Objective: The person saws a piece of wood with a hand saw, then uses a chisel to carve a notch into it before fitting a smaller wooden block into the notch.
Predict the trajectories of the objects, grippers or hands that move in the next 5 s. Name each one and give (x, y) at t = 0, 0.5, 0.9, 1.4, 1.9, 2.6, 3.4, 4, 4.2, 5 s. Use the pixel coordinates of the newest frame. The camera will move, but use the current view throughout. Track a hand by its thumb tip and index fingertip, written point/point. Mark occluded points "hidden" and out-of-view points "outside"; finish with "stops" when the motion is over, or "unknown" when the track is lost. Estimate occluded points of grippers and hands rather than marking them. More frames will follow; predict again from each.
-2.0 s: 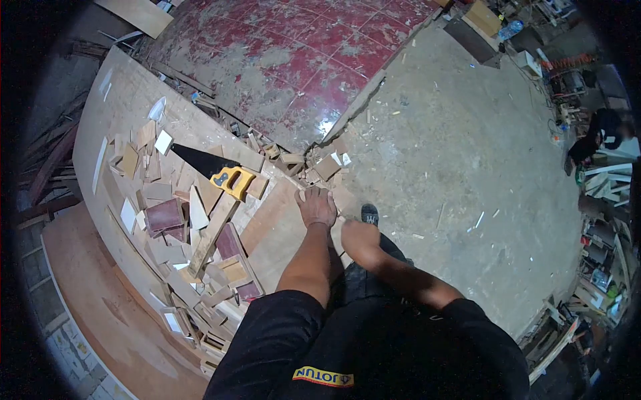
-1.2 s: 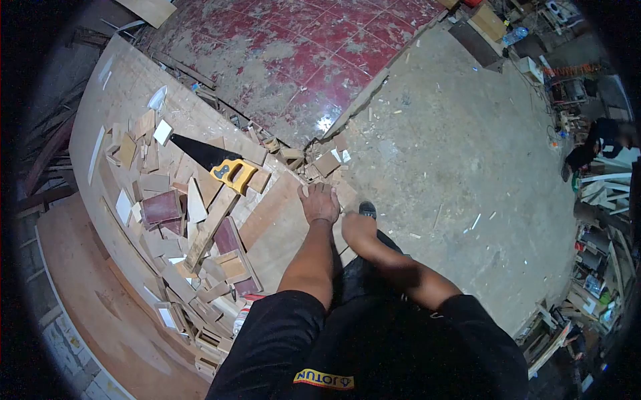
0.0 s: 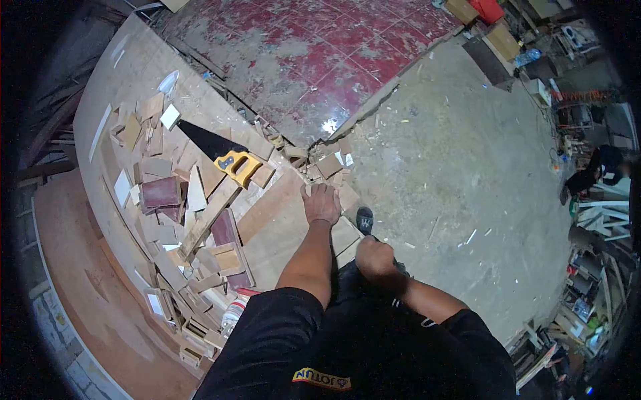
right hand: (365, 246)/(368, 247) (368, 246)/(370, 246) (376, 254)/(379, 256) (362, 242)/(366, 240) (363, 244)/(364, 245) (354, 234)/(357, 235) (365, 247)/(368, 247) (362, 237)/(363, 238) (355, 226)/(356, 224) (352, 226)/(354, 227)

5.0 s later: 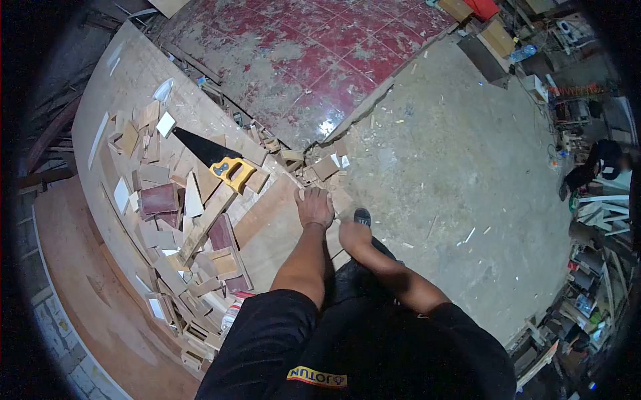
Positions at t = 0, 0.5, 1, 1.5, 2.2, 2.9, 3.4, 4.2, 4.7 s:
narrow saw with black handle: hidden hidden hidden hidden (341, 222) (339, 220) (351, 232) (342, 226) (340, 222)
right hand: (346, 229)/(349, 230) (346, 224)/(347, 225) (343, 221)/(346, 222) (344, 223)/(345, 224) (349, 232)/(351, 234) (348, 231)/(350, 232) (365, 254)/(369, 254) (352, 242)/(353, 241) (353, 242)/(353, 237)

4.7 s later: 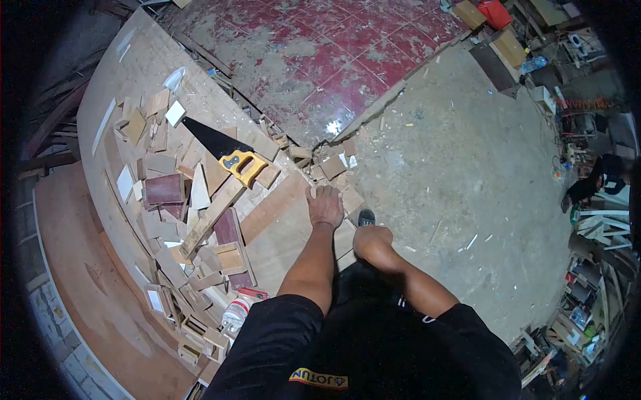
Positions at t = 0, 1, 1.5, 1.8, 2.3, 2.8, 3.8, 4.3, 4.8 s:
narrow saw with black handle: (352, 222) (356, 229) (419, 232) (428, 234) (425, 221) (393, 236) (365, 257) (324, 242) (300, 237)
small square wooden block: hidden hidden hidden hidden (315, 201) (323, 219) (306, 282) (277, 310) (275, 314)
left hand: (340, 194)/(336, 193) (341, 195)/(336, 193) (340, 194)/(336, 193) (341, 196)/(336, 192) (318, 199)/(318, 200) (323, 219)/(330, 224) (303, 291)/(312, 291) (281, 317)/(285, 306) (278, 314)/(277, 302)
right hand: (363, 243)/(363, 238) (368, 245)/(370, 245) (427, 261)/(429, 260) (439, 262)/(439, 261) (445, 258)/(449, 253) (414, 261)/(412, 247) (386, 287)/(385, 278) (351, 272)/(349, 263) (333, 246)/(326, 236)

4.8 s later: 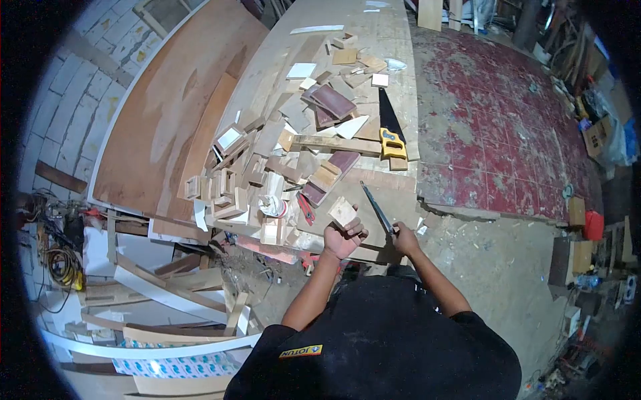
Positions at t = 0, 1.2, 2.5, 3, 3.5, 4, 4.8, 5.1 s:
small square wooden block: (343, 212) (404, 220) (428, 227) (430, 226) (440, 244) (427, 253) (444, 246) (470, 263)
long maroon sanding block: (330, 174) (330, 174) (330, 174) (335, 173) (330, 178) (329, 190) (420, 209) (457, 230)
small shallow wooden box: (325, 176) (325, 176) (276, 163) (290, 166) stops
left hand: (343, 215)/(356, 206) (378, 212)/(382, 214) (305, 172)/(286, 156) (329, 171)/(315, 153) (341, 183)/(320, 166) (336, 187)/(318, 176) (425, 212)/(433, 211) (463, 223)/(471, 233)
right hand: (393, 235)/(394, 226) (407, 213)/(396, 213) (439, 217)/(425, 222) (443, 215)/(429, 221) (454, 238)/(439, 239) (441, 248)/(426, 247) (431, 256)/(455, 235) (457, 272)/(480, 250)

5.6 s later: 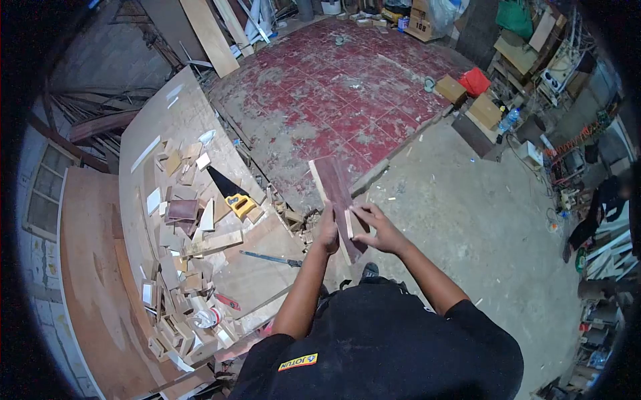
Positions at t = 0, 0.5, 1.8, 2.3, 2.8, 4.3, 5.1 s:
small square wooden block: (356, 223) (359, 215) (358, 223) (356, 212) (353, 210) (356, 206) (338, 214)
long maroon sanding block: (339, 207) (342, 199) (330, 206) (332, 206) (330, 206) (340, 219) (319, 215)
left hand: (326, 198)/(348, 200) (330, 189)/(353, 191) (319, 195)/(340, 193) (319, 194)/(342, 193) (316, 192)/(342, 189) (329, 210)/(350, 207) (327, 214)/(323, 206)
right hand: (358, 239)/(353, 208) (361, 230)/(357, 199) (356, 236)/(356, 210) (359, 221)/(357, 204) (356, 219)/(356, 201) (354, 213)/(359, 195) (338, 210)/(337, 204)

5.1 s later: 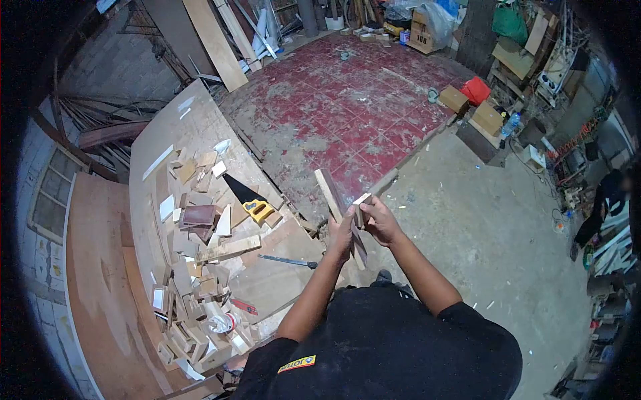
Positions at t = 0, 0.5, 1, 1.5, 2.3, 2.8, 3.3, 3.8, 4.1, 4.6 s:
small square wooden block: (363, 209) (345, 224) (338, 238) (330, 240) (327, 244) (317, 249) (314, 230) (325, 208) (310, 245) (308, 234)
long maroon sanding block: (342, 213) (324, 224) (319, 233) (320, 239) (316, 237) (297, 219) (307, 223) (321, 233) (290, 213) (301, 216)
left hand: (352, 209)/(346, 204) (328, 218)/(332, 215) (324, 228)/(333, 230) (312, 227)/(327, 226) (302, 221)/(329, 224) (283, 204)/(313, 208) (297, 208)/(322, 213) (308, 220)/(332, 227) (276, 199)/(306, 203) (285, 202)/(315, 205)
right hand: (362, 205)/(361, 200) (339, 227)/(347, 216) (333, 239)/(339, 228) (334, 250)/(331, 225) (332, 258)/(325, 234) (322, 260)/(314, 237) (318, 243)/(312, 220) (330, 219)/(323, 195) (316, 255)/(305, 234) (313, 246)/(305, 224)

